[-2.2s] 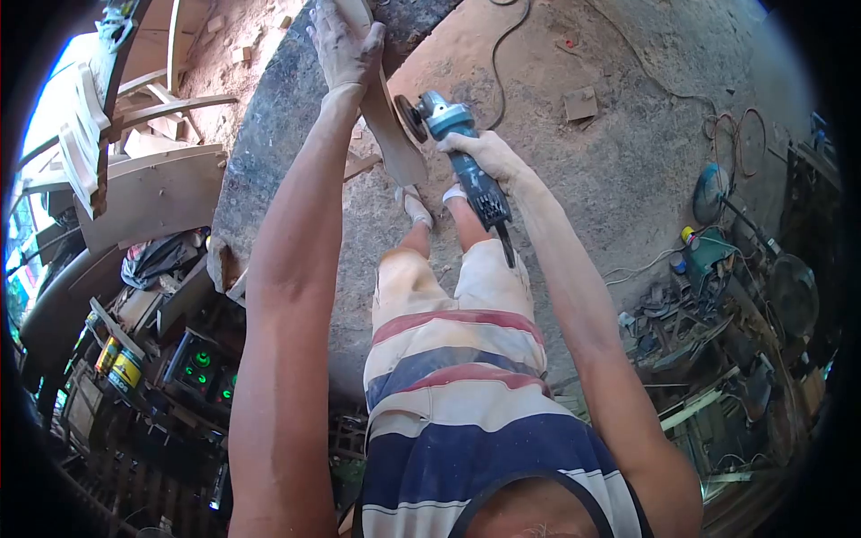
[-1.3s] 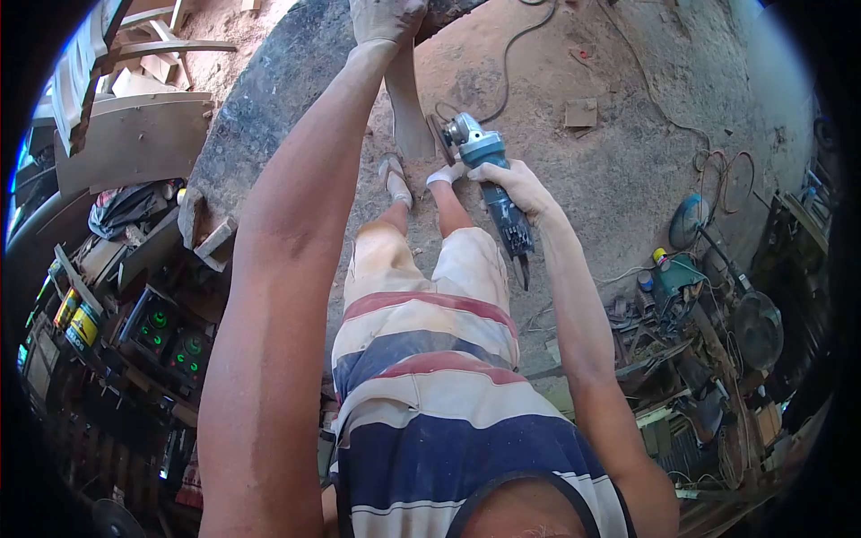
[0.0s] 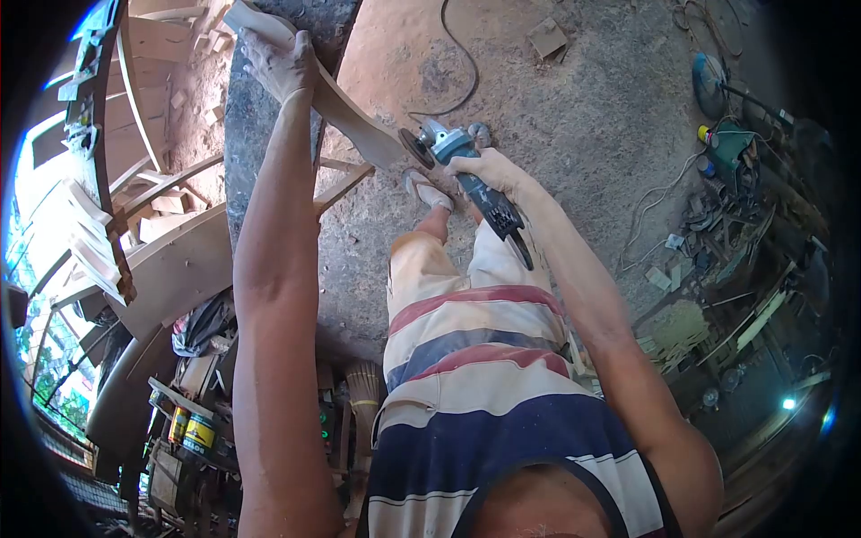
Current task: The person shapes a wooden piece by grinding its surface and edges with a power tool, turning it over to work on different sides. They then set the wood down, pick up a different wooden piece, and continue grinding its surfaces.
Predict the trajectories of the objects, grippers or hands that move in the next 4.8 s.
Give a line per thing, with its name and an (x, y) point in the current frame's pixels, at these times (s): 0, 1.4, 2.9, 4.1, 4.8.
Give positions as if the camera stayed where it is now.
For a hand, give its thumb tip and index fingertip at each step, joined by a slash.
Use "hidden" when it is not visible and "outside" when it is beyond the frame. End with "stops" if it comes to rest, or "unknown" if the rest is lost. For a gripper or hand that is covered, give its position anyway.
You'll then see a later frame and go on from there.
teal angle grinder: (467, 168) (480, 175) (543, 127) (276, 237) (276, 194)
curved pale wooden piece: (327, 98) hidden (292, 121) (262, 150) (260, 157)
right hand: (448, 170)/(453, 178) (464, 178)/(476, 188) (517, 135)/(534, 136) (305, 248)/(284, 222) (304, 203)/(279, 177)

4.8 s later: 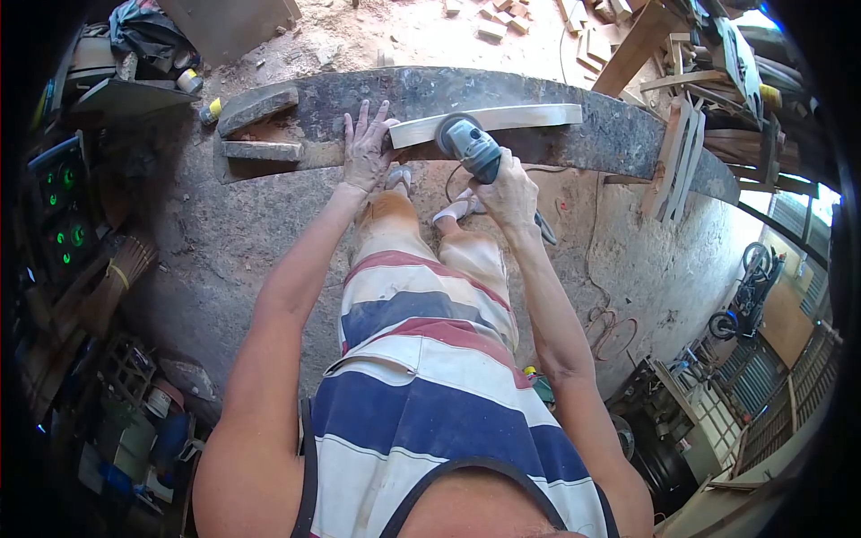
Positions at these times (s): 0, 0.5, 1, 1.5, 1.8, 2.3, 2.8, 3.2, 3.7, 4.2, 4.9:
teal angle grinder: (476, 151) (478, 146) (471, 138) (525, 132) (514, 137) (476, 138) (477, 150) (451, 150) (535, 153) (494, 146) (518, 151)
left hand: (400, 147)/(397, 120) (411, 147)/(402, 117) (406, 151)/(402, 120) (404, 151)/(403, 121) (405, 149)/(401, 121) (404, 151)/(403, 122) (404, 151)/(404, 121) (405, 149)/(405, 119) (406, 149)/(405, 120) (403, 146)/(405, 119) (439, 111)/(428, 102)
right hand: (476, 179)/(498, 157) (469, 174)/(494, 159) (466, 166)/(491, 148) (517, 158)/(548, 146) (505, 162)/(536, 150) (471, 166)/(499, 147) (470, 177)/(495, 162) (449, 179)/(475, 154) (525, 178)/(557, 160) (490, 174)/(522, 152) (512, 178)/(540, 159)

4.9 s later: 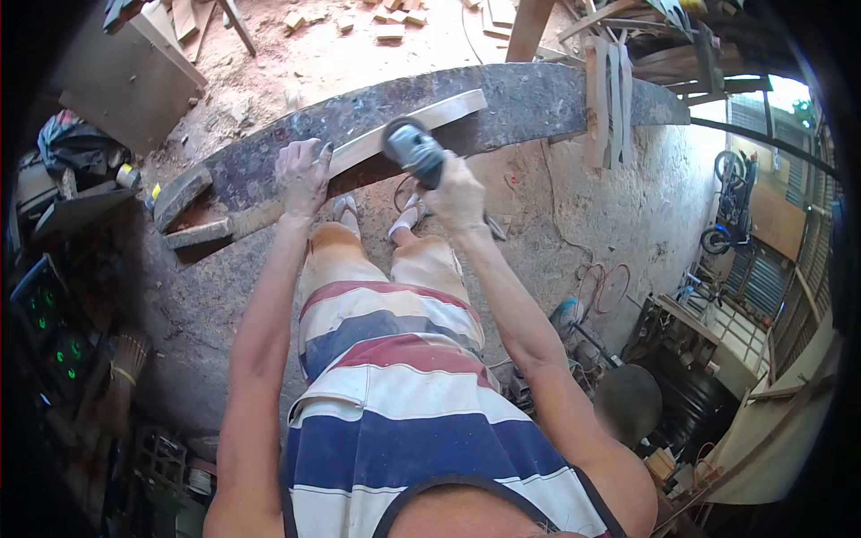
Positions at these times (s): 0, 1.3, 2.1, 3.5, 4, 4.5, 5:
teal angle grinder: (421, 156) (455, 135) (563, 133) (563, 174) (549, 167) (552, 171) (558, 247)
curved pale wooden piece: (396, 132) (398, 129) (408, 125) (411, 126) (430, 141) (428, 117) (462, 124)
left hand: (330, 147)/(319, 142) (345, 152)/(327, 154) (370, 160)/(347, 137) (351, 162)/(340, 112) (359, 171)/(362, 144) (382, 171)/(394, 125) (438, 156)/(444, 121)
right hand: (424, 185)/(446, 156) (451, 165)/(478, 144) (549, 147)/(568, 147) (548, 187)/(562, 188) (538, 185)/(551, 181) (540, 185)/(553, 182) (546, 243)/(549, 244)

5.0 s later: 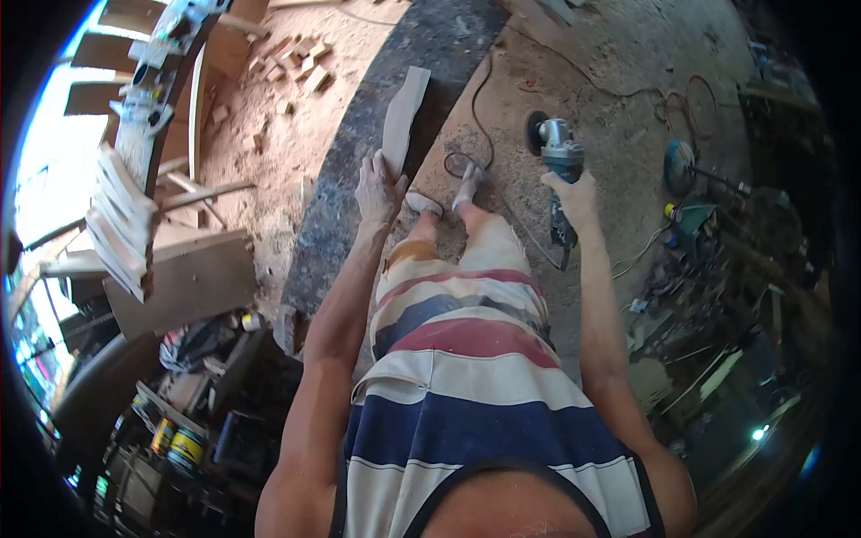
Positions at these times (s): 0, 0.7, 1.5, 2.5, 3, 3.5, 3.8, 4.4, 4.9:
teal angle grinder: (564, 167) (491, 158) (484, 148) (474, 167) (479, 155) (481, 152) (491, 157) (486, 152) (478, 146)
curved pale wooden piece: (396, 139) (446, 119) (451, 115) (446, 119) (449, 116) (453, 114) (451, 115) (449, 115) (453, 109)
left hand: (404, 179)/(381, 152) (443, 121)/(433, 100) (444, 122)/(438, 98) stops
right hand: (545, 176)/(557, 167) (490, 144)/(480, 153) (482, 136)/(473, 149) (470, 157)/(464, 167) (476, 140)/(470, 149) (477, 140)/(468, 150) (487, 146)/(479, 156) (484, 140)/(477, 151) (475, 133)/(466, 143)

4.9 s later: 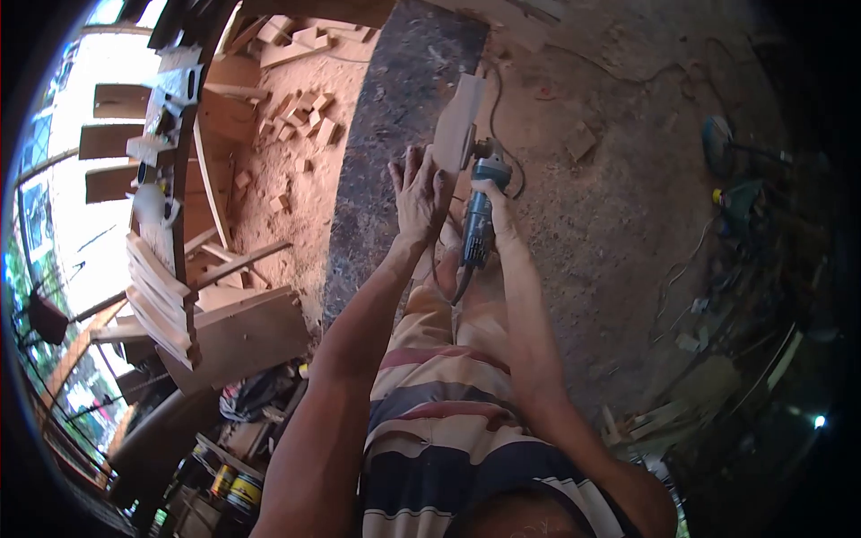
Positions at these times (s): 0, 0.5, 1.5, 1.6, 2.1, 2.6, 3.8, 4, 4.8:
teal angle grinder: (484, 195) (486, 193) (492, 209) (493, 199) (489, 201) (488, 211) (489, 221) (490, 203) (489, 201)
right hand: (477, 182)/(472, 192) (481, 177)/(474, 186) (485, 195)/(482, 207) (487, 185)/(480, 197) (482, 183)/(478, 191) (479, 194)/(477, 204) (479, 209)/(476, 220) (483, 192)/(478, 200) (480, 188)/(479, 196)

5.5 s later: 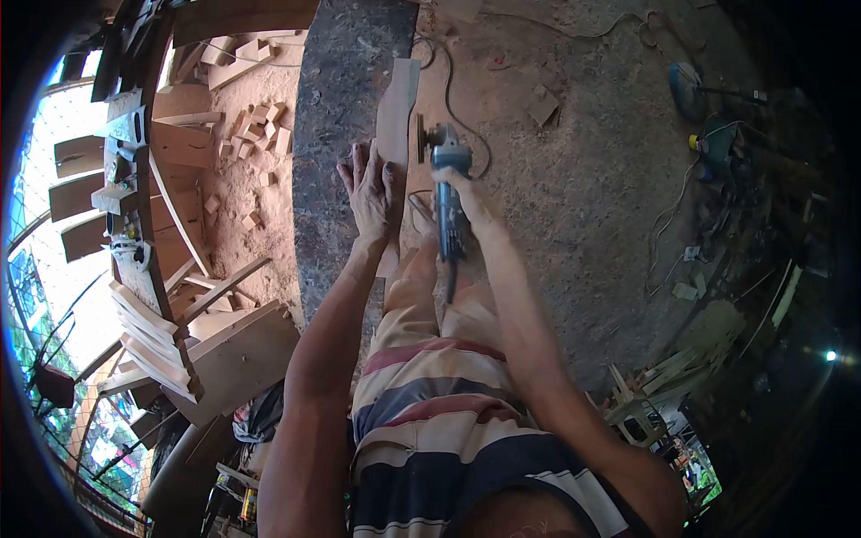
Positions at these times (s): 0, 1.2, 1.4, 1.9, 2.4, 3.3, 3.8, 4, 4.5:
teal angle grinder: (449, 187) (458, 204) (456, 178) (444, 208) (457, 233) (542, 171) (538, 156) (553, 151) (534, 205)
curved pale wooden piece: (393, 157) (393, 158) (393, 158) (392, 157) (392, 160) (346, 265) (330, 258) (334, 245) (354, 206)
left hand: (392, 168)/(375, 143) (391, 167)/(374, 141) (390, 168)/(374, 142) (389, 167)/(374, 142) (391, 169)/(375, 142) (354, 289)/(354, 275) (356, 269)/(316, 263) (335, 265)/(322, 244) (305, 178)/(263, 164)
right hand: (437, 174)/(439, 186) (445, 192)/(444, 204) (442, 164)/(443, 178) (431, 195)/(430, 207) (444, 222)/(444, 231) (520, 161)/(526, 171) (514, 158)/(522, 157) (530, 151)/(537, 151) (519, 202)/(520, 212)

